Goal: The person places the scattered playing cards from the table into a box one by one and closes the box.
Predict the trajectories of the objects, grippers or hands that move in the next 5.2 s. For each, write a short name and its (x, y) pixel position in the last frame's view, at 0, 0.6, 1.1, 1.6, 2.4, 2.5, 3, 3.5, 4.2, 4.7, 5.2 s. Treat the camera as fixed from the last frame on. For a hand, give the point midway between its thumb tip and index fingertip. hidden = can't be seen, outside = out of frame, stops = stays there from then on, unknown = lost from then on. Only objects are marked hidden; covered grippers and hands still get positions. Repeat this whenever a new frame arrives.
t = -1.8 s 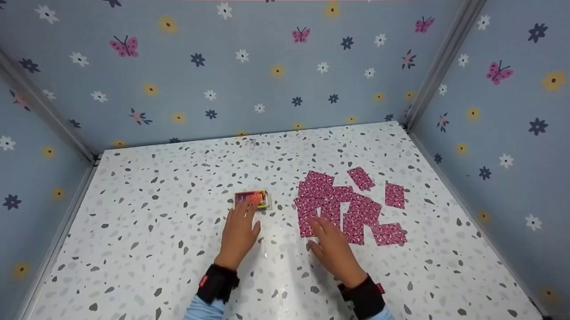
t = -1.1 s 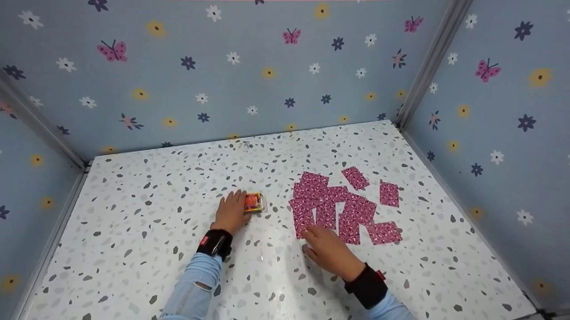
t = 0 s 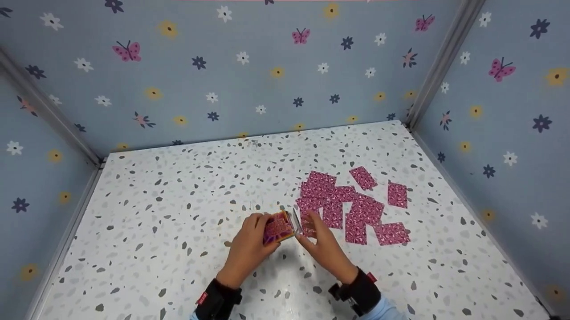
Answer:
colorful holographic card box: (277, 228) (284, 236) (283, 246) (285, 250) (278, 255) (278, 256) (275, 260) (280, 264) (282, 263) (286, 261) (287, 261)
pink patterned playing card: (367, 208) (367, 208) (367, 208) (367, 208) (367, 208) (367, 208) (366, 208) (368, 212) (369, 205) (356, 207) (313, 226)
left hand: (269, 224) (275, 234) (275, 243) (277, 247) (271, 253) (271, 253) (268, 257) (272, 260) (274, 261) (279, 259) (279, 258)
right hand: (294, 218) (299, 219) (296, 225) (291, 233) (339, 203) (345, 201) (354, 197) (357, 199) (366, 197) (356, 197) (316, 210)

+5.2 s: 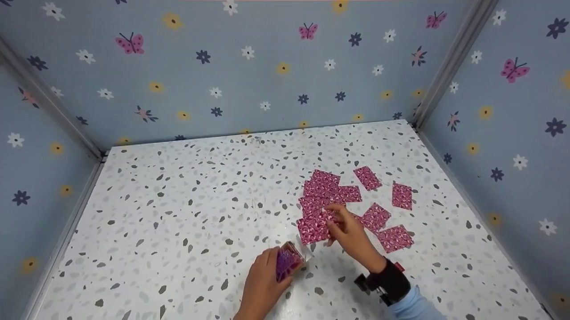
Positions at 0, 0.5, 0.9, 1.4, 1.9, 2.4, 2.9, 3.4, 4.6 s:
pink patterned playing card: (316, 228) (306, 237) (308, 244) (305, 248) (303, 250) (304, 249) hidden hidden hidden
right hand: (319, 211) (309, 225) (308, 229) (301, 231) (296, 236) (299, 238) (296, 242) (305, 233) (339, 222)

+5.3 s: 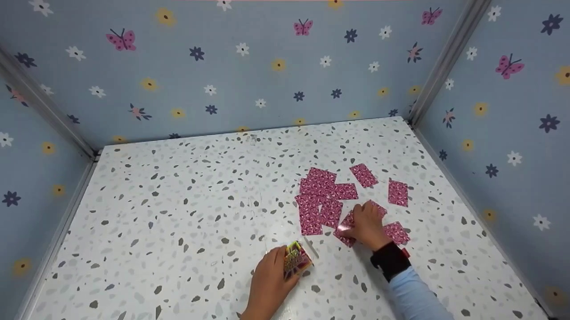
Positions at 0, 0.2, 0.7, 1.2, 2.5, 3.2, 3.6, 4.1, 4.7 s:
pink patterned playing card: (348, 229) (349, 229) (350, 228) (336, 227) (319, 239) (318, 241) (318, 245) (313, 250) (309, 249)
right hand: (341, 223) (343, 221) (347, 214) (332, 212) (321, 224) (319, 229) (317, 232) (307, 235) (303, 237)

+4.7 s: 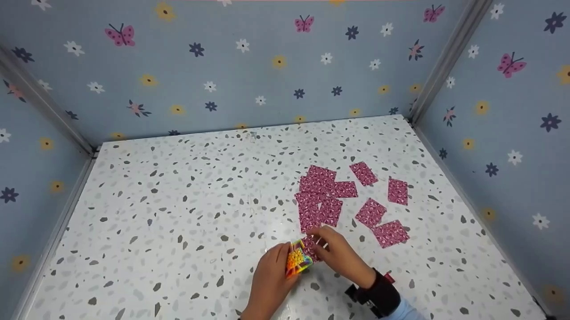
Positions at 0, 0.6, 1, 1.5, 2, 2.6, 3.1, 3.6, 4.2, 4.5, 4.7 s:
pink patterned playing card: (390, 234) (390, 234) (390, 234) (390, 234) (390, 234) (388, 234) (385, 238) (382, 241) (378, 247) stops
right hand: (302, 235) (301, 240) (301, 240) (309, 233) (356, 218) (382, 227) (377, 231) (376, 231) (369, 236) (363, 238) (361, 241)

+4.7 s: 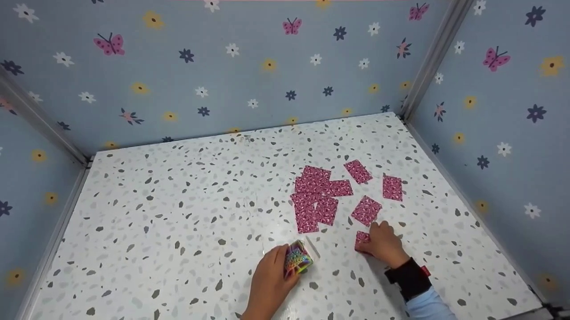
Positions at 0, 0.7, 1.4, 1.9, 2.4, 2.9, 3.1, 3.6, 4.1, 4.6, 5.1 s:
pink patterned playing card: (370, 244) (369, 247) (366, 252) (344, 243) (330, 234) (315, 243) (315, 243) (312, 248) (309, 250) (307, 250) hidden
right hand: (358, 238) (358, 242) (351, 235) (339, 228) (332, 218) (319, 230) (318, 231) (311, 235) (305, 235) (302, 239) (300, 243)

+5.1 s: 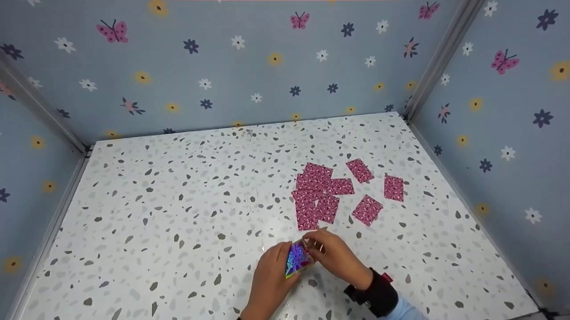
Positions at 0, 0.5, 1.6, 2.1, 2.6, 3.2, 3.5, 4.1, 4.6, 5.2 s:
pink patterned playing card: (367, 210) (367, 210) (366, 210) (361, 216) (357, 224) (355, 227) (348, 232) (327, 235) (322, 242) (321, 243)
right hand: (300, 240) (320, 220) (358, 205) (356, 209) (356, 210) (352, 210) (347, 216) (329, 221) (323, 226) (323, 226)

